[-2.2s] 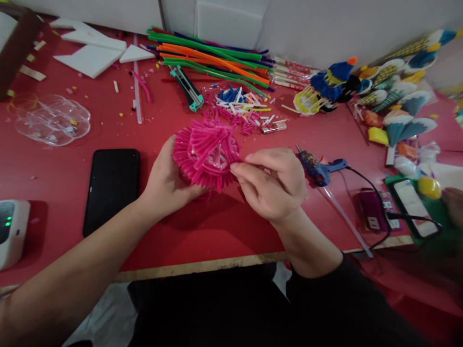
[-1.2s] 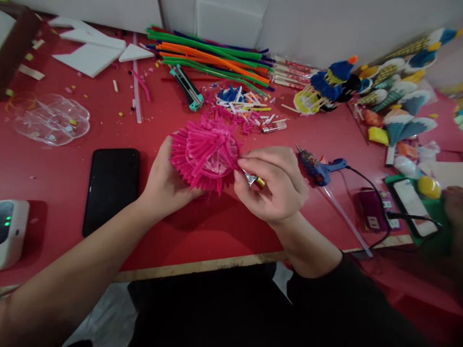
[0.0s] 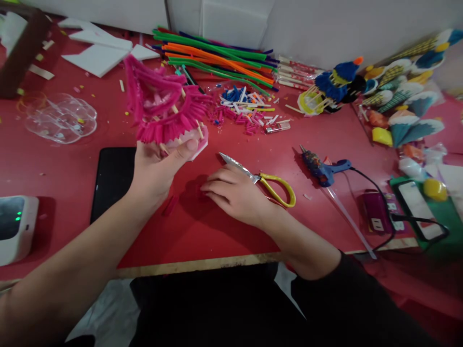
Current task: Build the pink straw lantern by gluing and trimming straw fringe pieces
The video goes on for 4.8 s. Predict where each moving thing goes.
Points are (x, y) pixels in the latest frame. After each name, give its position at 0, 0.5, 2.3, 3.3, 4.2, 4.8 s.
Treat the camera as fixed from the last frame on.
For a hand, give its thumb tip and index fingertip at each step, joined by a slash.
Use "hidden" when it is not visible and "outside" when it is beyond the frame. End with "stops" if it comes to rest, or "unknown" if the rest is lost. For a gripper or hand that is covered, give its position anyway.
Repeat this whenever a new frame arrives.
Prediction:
pink fringed lantern: (168, 111) (167, 111) (184, 124) (205, 144) (215, 151) (216, 152)
short pink fringe piece: hidden (223, 171) hidden (238, 175) (232, 168) (231, 166)
left hand: (204, 145)/(182, 137) (202, 145)/(185, 123) (209, 165)/(163, 110) (224, 193)/(178, 120) (227, 204)/(192, 131) (227, 206)/(194, 131)
right hand: (207, 191)/(198, 194) (219, 177)/(211, 172) (239, 164)/(239, 157) (244, 188)/(244, 194) (231, 181)/(234, 178) (228, 183)/(226, 183)

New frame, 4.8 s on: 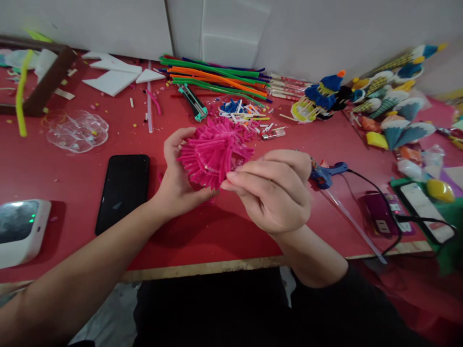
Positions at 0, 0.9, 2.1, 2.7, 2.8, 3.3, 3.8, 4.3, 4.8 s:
pink fringed lantern: (215, 154) (215, 154) (213, 155) (212, 155) (212, 155) (189, 136) (166, 117) stops
left hand: (226, 206)/(195, 136) (216, 215)/(193, 135) (216, 219)/(194, 136) stops
right hand: (226, 180)/(223, 179) (223, 179)/(226, 173) (228, 178)/(225, 165) (224, 182)/(223, 167) (225, 181)/(223, 167) (229, 181)/(222, 186) (211, 191)/(207, 196) (216, 187)/(203, 188) (208, 196)/(204, 194)

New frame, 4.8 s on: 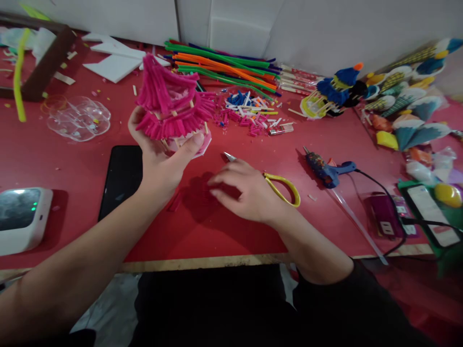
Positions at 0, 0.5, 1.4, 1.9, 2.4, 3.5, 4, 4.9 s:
pink fringed lantern: (174, 107) (195, 120) (195, 123) (188, 116) (180, 111) (188, 115) (206, 132) (218, 145)
blue hot glue gun: (325, 171) (325, 171) (325, 171) (325, 171) (325, 171) (321, 168) (384, 114) (292, 176)
short pink fringe piece: hidden hidden (208, 184) (217, 173) (223, 165) (219, 164) hidden hidden
left hand: (202, 154)/(150, 108) (213, 174)/(161, 106) (215, 180)/(157, 107) (211, 174)/(153, 104) (206, 165)/(149, 106) (210, 167)/(158, 107) (215, 180)/(180, 111) (221, 196)/(202, 117)
right hand: (212, 190)/(208, 188) (200, 198)/(194, 200) (216, 188)/(203, 190) (235, 178)/(227, 185) (232, 165)/(226, 168) (336, 171)/(322, 159) (300, 156)/(303, 149) (270, 181)/(273, 180)

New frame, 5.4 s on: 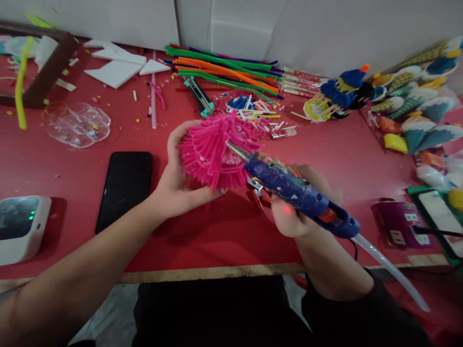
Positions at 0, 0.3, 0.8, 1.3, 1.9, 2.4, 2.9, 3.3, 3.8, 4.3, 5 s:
pink fringed lantern: (218, 152) (218, 150) (215, 146) (214, 145) (214, 148) (216, 148) (214, 147) (209, 144) (204, 139) stops
blue hot glue gun: (297, 190) (292, 193) (287, 200) (284, 199) (284, 192) (291, 188) (292, 185) (291, 182) (293, 180) (292, 183) (279, 190)
left hand: (222, 205)/(202, 125) (221, 203)/(197, 124) (218, 202)/(193, 124) (218, 199)/(191, 122) (220, 199)/(193, 123) (218, 209)/(192, 124) (220, 205)/(193, 123) (219, 199)/(185, 124) (218, 204)/(180, 118) (221, 195)/(179, 120) (219, 194)/(177, 119)
right hand: (274, 193)/(276, 194) (275, 198)/(276, 194) (274, 201)/(275, 197) (269, 199)/(271, 195) (271, 194)/(268, 190) (277, 188)/(277, 190) (275, 187)/(277, 190) (277, 184)/(277, 190) (277, 185)/(276, 187) (277, 188)/(280, 194) (268, 194)/(266, 190)

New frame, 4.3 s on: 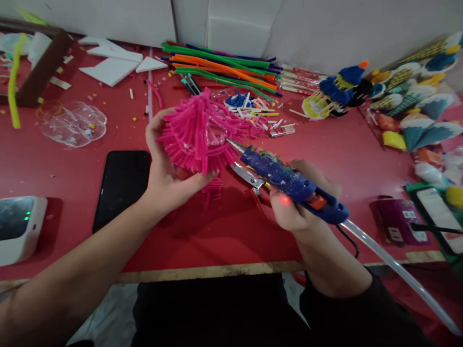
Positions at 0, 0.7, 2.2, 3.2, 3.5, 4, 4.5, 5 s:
pink fringed lantern: (198, 135) (199, 135) (175, 121) (196, 134) (201, 140) (210, 145) (220, 154) (222, 160)
blue hot glue gun: (289, 181) (276, 188) (326, 190) stops
short pink fringe piece: hidden hidden hidden (248, 162) (252, 151) (259, 156) (246, 174) (242, 172)
left hand: (219, 194)/(175, 118) (217, 193)/(173, 117) (198, 153)/(152, 117) (215, 168)/(169, 121) (217, 180)/(178, 122) (223, 199)/(187, 124) (228, 204)/(202, 133) (227, 210)/(209, 137)
right hand: (275, 186)/(278, 192) (266, 192)/(264, 188) (220, 165)/(222, 165) (250, 152)/(248, 150) (260, 152)/(264, 153) (263, 159)/(274, 160) (255, 170)/(254, 170) (248, 167)/(246, 164)

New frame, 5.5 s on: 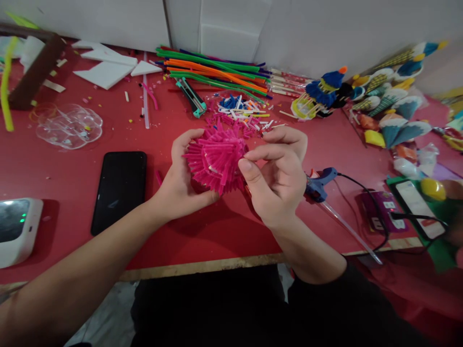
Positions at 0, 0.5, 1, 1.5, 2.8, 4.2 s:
pink fringed lantern: (217, 159) (216, 156) (214, 155) (215, 155) (169, 118) (171, 120)
short pink fringe piece: (235, 168) (226, 162) (225, 162) (225, 161) hidden hidden
short pink fringe piece: hidden hidden hidden hidden (210, 192) (243, 157)
left hand: (224, 205)/(204, 137) (223, 204)/(203, 131) (223, 197)/(202, 133) (219, 199)/(202, 132) (195, 158)/(139, 115) (200, 164)/(141, 117)
right hand: (242, 160)/(244, 159) (245, 169)/(254, 153) (227, 175)/(233, 146) (228, 172)/(230, 148) (210, 189)/(202, 196) (242, 149)/(245, 157)

